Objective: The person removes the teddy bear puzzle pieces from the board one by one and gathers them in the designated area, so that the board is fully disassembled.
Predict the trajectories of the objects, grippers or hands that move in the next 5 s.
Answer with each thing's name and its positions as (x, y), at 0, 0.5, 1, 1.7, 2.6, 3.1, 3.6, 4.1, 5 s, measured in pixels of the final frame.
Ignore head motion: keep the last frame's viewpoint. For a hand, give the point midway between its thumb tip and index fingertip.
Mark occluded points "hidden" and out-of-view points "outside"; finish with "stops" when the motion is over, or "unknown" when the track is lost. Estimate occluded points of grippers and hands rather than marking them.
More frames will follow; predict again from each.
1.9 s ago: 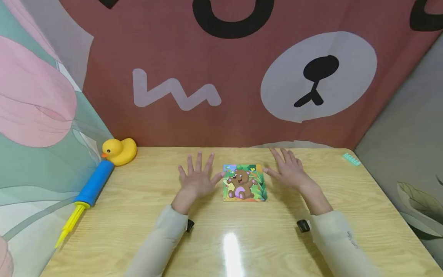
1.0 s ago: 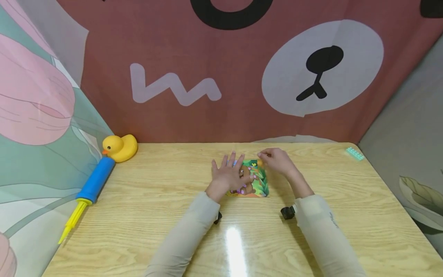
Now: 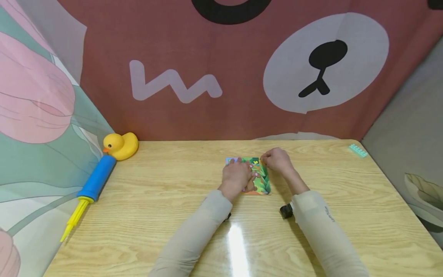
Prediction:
green and orange corner puzzle piece: (258, 162) (257, 162) (256, 163) (273, 160) (308, 163) (314, 166) stops
left hand: (255, 175) (255, 172) (254, 173) (255, 173) (256, 173) (256, 173) (255, 172) (255, 172) (241, 161)
right hand: (264, 160) (264, 158) (260, 157) (278, 154) (316, 155) (321, 160) (322, 159) (325, 156) (266, 152)

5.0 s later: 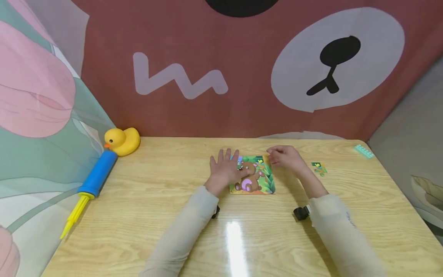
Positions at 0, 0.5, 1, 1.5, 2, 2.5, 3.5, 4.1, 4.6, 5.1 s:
bear head and green leaves puzzle piece: (249, 162) (249, 162) (249, 162) (249, 162) (251, 161) (250, 162) (266, 154) (282, 157) (297, 159) (303, 164)
right hand: (271, 151) (259, 158) (259, 160) (260, 160) (259, 160) (260, 159) (277, 153) (293, 156) (308, 156) (313, 160)

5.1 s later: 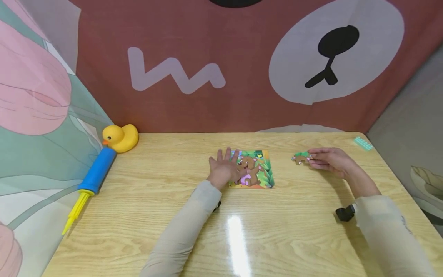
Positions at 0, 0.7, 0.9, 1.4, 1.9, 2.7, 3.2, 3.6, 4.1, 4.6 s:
right hand: (312, 153) (317, 151) (317, 152) (315, 148) (289, 141) (254, 149) (245, 156) (244, 159) (243, 158) (247, 154)

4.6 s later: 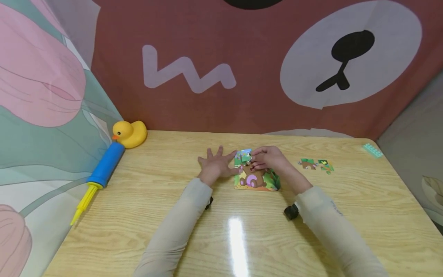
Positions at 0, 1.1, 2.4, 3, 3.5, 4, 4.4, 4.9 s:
blue sky corner puzzle piece: (244, 156) (282, 152) (292, 160) stops
right hand: (254, 156) (291, 151) (302, 158) (308, 154) (293, 154) (278, 157) (276, 161) (277, 163)

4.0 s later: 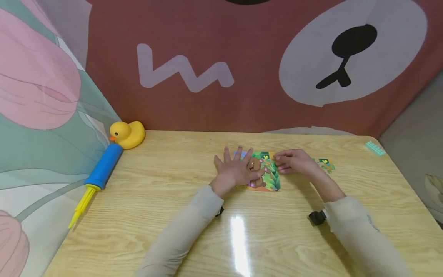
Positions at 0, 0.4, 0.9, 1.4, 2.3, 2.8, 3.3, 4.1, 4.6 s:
bear paw and leaves edge puzzle piece: (271, 170) (271, 170) (271, 170) (271, 170) (269, 167) (268, 167) (268, 166) (273, 167) (296, 166)
right hand: (278, 157) (276, 160) (276, 162) (277, 162) (276, 165) (275, 163) (273, 162) (278, 159) (302, 161)

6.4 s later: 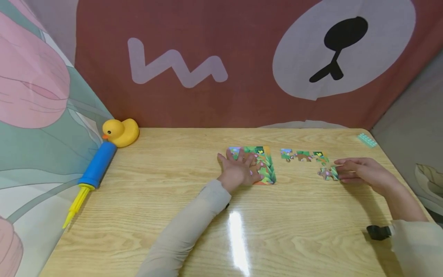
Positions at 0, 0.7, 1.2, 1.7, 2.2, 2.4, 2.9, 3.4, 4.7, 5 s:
brown bear body puzzle piece: hidden hidden hidden (251, 166) (251, 166) (251, 166) (251, 166) (252, 165) (296, 162) (305, 165)
left hand: (264, 169) (261, 165) (260, 163) (247, 161) unknown
right hand: (340, 163) (321, 152) (279, 149) (258, 155) (258, 158) (258, 159) (257, 157) (257, 159) (299, 154) (309, 157)

